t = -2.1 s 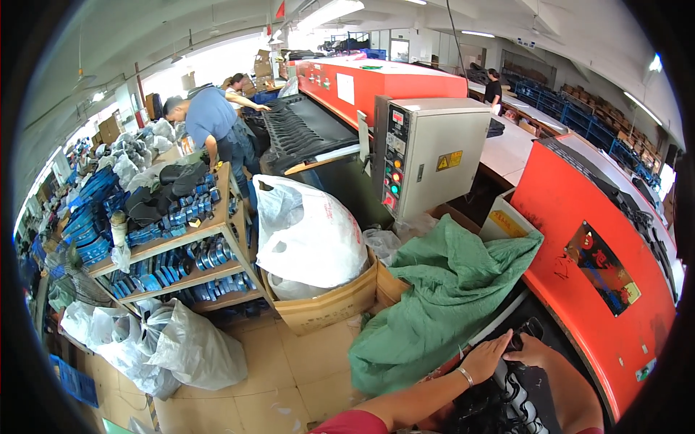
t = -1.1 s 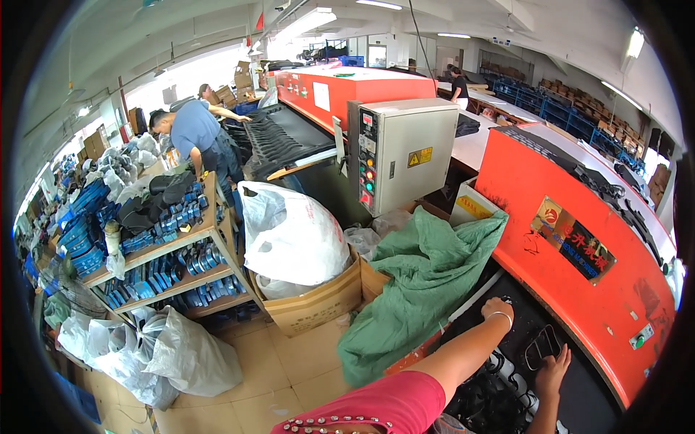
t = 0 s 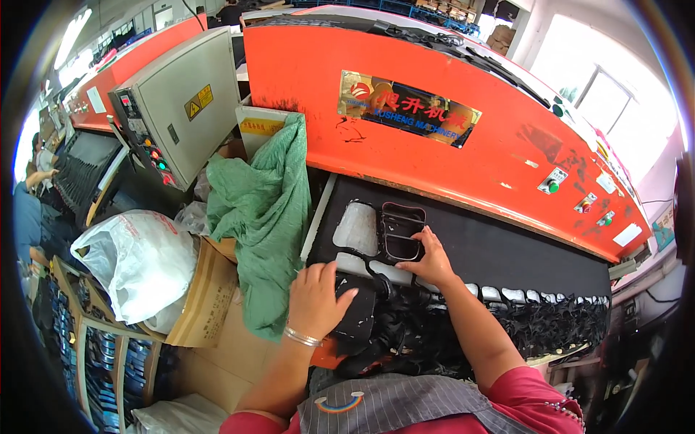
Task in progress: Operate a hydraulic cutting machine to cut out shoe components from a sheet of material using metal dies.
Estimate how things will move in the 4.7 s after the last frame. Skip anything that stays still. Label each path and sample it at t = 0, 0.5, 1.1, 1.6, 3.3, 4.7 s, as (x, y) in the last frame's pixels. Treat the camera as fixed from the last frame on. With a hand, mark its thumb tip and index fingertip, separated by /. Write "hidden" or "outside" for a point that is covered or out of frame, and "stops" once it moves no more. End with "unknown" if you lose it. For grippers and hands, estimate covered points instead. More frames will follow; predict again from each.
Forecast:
metal cutting die: (403, 232) (398, 231) (399, 201) hidden hidden (395, 235)
black fabric sheet: (494, 260) (481, 254) (499, 264) stops
sliding cutting table: (472, 298) (470, 288) (507, 256) (507, 256) (439, 267) (447, 298)
black cut fabric piece: (353, 309) (378, 238) (378, 238) (378, 238) (378, 238) hidden
left hand: (351, 293)/(333, 267) (381, 279)/(379, 264) (488, 234)/(486, 227) (536, 207)/(527, 209) (461, 284)/(449, 288) (376, 270)/(374, 253)
right hand: (399, 267)/(416, 238) (391, 266)/(409, 236) (563, 217)/(572, 208) (607, 213)/(606, 220) unknown

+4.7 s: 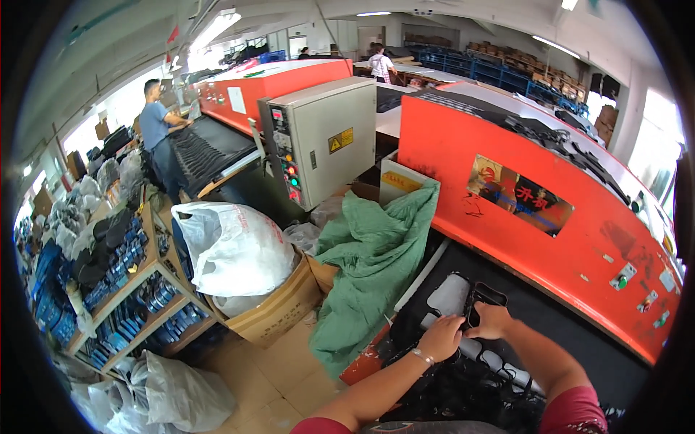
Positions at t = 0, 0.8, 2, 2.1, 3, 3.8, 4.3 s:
metal cutting die: (485, 305) (538, 330) (509, 324) (506, 325) (512, 300) hidden hidden
black cut fabric piece: hidden (484, 311) (410, 329) stops
left hand: (459, 332)/(463, 317) (482, 305)/(472, 284) (448, 355)/(463, 351) (463, 350)/(479, 337) (486, 306)/(494, 291) (589, 310)/(583, 311) (516, 350)/(504, 353)
right hand: (467, 336)/(480, 315) (556, 312)/(548, 312) (497, 353)/(515, 339) (493, 354)/(511, 340) (528, 329)/(548, 302) unknown

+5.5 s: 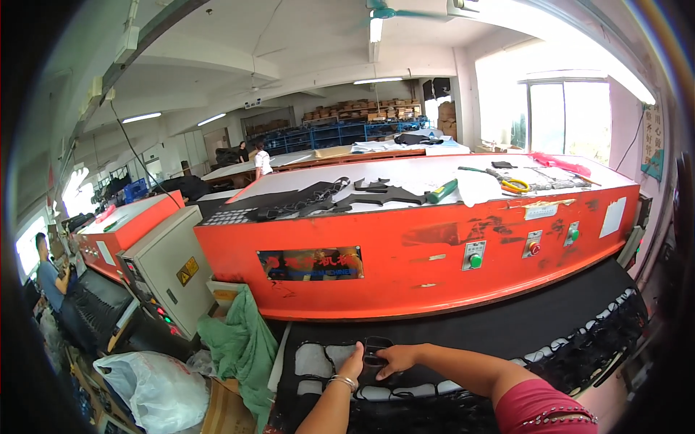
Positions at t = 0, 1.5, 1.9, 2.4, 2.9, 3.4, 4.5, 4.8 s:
metal cutting die: (377, 356) (416, 354) (410, 342) (411, 322) hidden hidden (411, 345) (451, 379)
sliding cutting table: (445, 385) (445, 385) (467, 390) (461, 389) stops
left hand: (358, 343)/(368, 351) (402, 384)/(398, 369) (398, 374)/(396, 358) (461, 311)/(460, 306) (486, 280)/(479, 289) (426, 375)/(415, 380) (413, 401)/(393, 383) (458, 399)/(421, 374)
right hand: (379, 381)/(379, 364) (427, 384)/(429, 356) (421, 372)/(422, 345) (556, 247)/(559, 237) (581, 225)/(591, 222) (536, 242)/(543, 229) (423, 360)/(417, 349) (455, 371)/(435, 372)

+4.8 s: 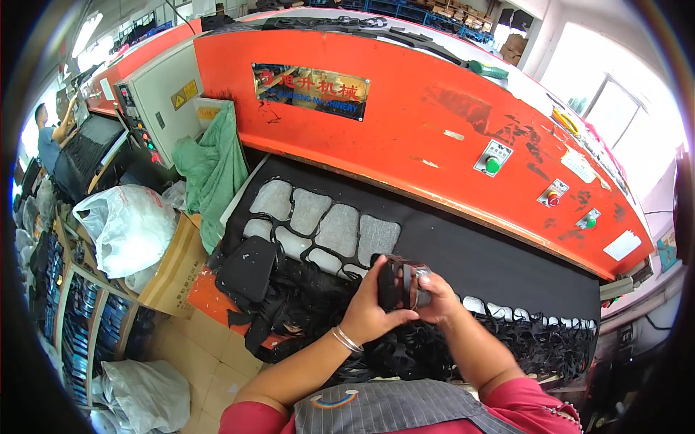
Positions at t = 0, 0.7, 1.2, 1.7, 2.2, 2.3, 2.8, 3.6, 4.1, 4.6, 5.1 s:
metal cutting die: (414, 285) (438, 255) (417, 243) (424, 216) hidden hidden hidden (413, 245) (456, 248) (459, 260) (452, 251)
black fabric sheet: (456, 260) (456, 260) (456, 260) (456, 260) (456, 260) (456, 260) (464, 249) (506, 268) stops
sliding cutting table: (413, 304) (413, 304) (413, 304) (413, 304) (413, 304) (413, 304) (420, 273) (416, 297) stops
black cut fabric piece: (389, 284) (243, 268) stops
black cut fabric piece: hidden hidden hidden hidden hidden hidden hidden hidden (402, 254) (323, 285) (299, 307)
left hand: (409, 314)/(384, 263) (387, 269)/(388, 255) (387, 266)/(392, 252) (404, 212)/(407, 199) (467, 201)/(453, 208) (431, 227)/(419, 233) (402, 262)/(390, 265) (390, 221)/(383, 230) (406, 258)/(402, 250) (335, 289)/(344, 280) (310, 304)/(297, 288)
right hand: (422, 277)/(400, 268) (439, 291)/(445, 248) (409, 277)/(428, 257) (498, 221)/(514, 203) (587, 221)/(597, 217) (534, 240)/(537, 237) (429, 299)/(440, 286) (382, 262)/(396, 259) (462, 274)/(457, 262) (444, 289)/(465, 265) (441, 289)/(454, 262)

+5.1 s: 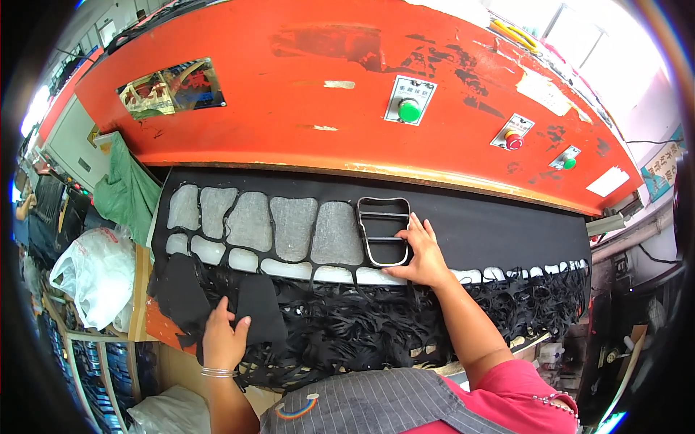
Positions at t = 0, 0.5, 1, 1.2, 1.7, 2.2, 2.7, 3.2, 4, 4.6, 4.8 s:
metal cutting die: (384, 231) (404, 191) hidden hidden hidden (396, 225) (394, 277) (454, 292) (431, 242) (428, 210) (433, 202)
black fabric sheet: (456, 230) (456, 230) (456, 230) (456, 230) (405, 232) (449, 224) (449, 224) (449, 224) (449, 224) (479, 223) (472, 214)
sliding cutting table: (375, 280) (375, 280) (375, 280) (375, 280) (388, 250) (406, 304) (406, 304) (406, 304) (406, 304) (426, 250) (441, 250)
black cut fabric piece: (261, 308) (251, 280) (251, 280) (251, 280) (251, 280) (251, 280) (251, 280) hidden hidden hidden hidden
black cut fabric piece: hidden hidden hidden hidden hidden hidden hidden (289, 313) (266, 295) stops
left hand: (243, 320)/(228, 305) (393, 202)/(388, 177) (426, 178)/(410, 187) (380, 261)/(367, 268) (375, 279)/(364, 283) (371, 264)/(363, 252) (385, 317)/(356, 275) (291, 314)/(284, 305) (396, 285)/(398, 262) (392, 243)/(396, 222) (401, 200)/(400, 184)
right hand: (388, 271)/(399, 236) (483, 184)/(507, 160) (567, 166)/(580, 161) (458, 245)/(461, 235) (407, 302)/(409, 288) (379, 247)/(391, 221) (395, 290)/(394, 268) (480, 251)/(460, 250) (425, 276)/(442, 247) (428, 240)/(439, 207) (535, 175)/(543, 159)

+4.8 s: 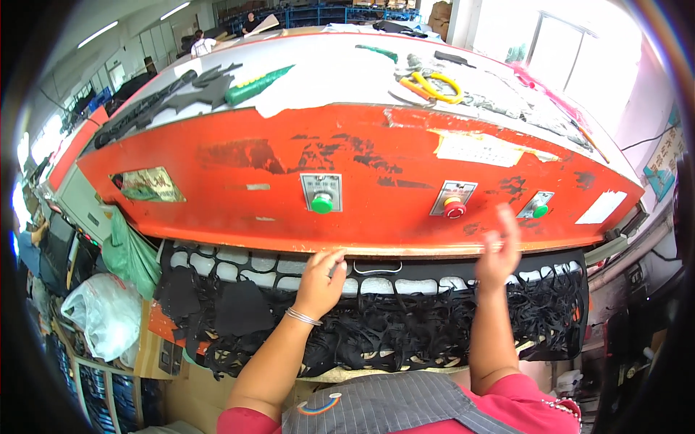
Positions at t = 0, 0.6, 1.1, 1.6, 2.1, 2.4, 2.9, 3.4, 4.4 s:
metal cutting die: (377, 267) hidden hidden (379, 277) (377, 289) (396, 308) (447, 292) (430, 291) (414, 275)
black fabric sheet: (418, 277) (418, 277) (364, 293) (424, 305) stops
sliding cutting table: (380, 315) (380, 315) (358, 322) (358, 368) stops
black cut fabric piece: hidden hidden hidden hidden hidden (382, 311) (398, 340) (265, 348) (254, 319)
left hand: (343, 267)/(344, 252) (344, 301)/(336, 305) (346, 326)/(339, 327) (338, 305)/(342, 302) (363, 280)/(364, 281) (386, 293)/(387, 292) (380, 348)/(380, 337) (260, 351)/(246, 338) (378, 279)/(377, 273)
right hand: (489, 232)/(501, 212) (425, 281)/(430, 267) (364, 347)/(369, 333) (344, 300)/(360, 281) (364, 303)/(372, 301) (394, 316)/(385, 307) (444, 316)/(448, 308) (410, 329)/(439, 296) (468, 257)/(488, 232)

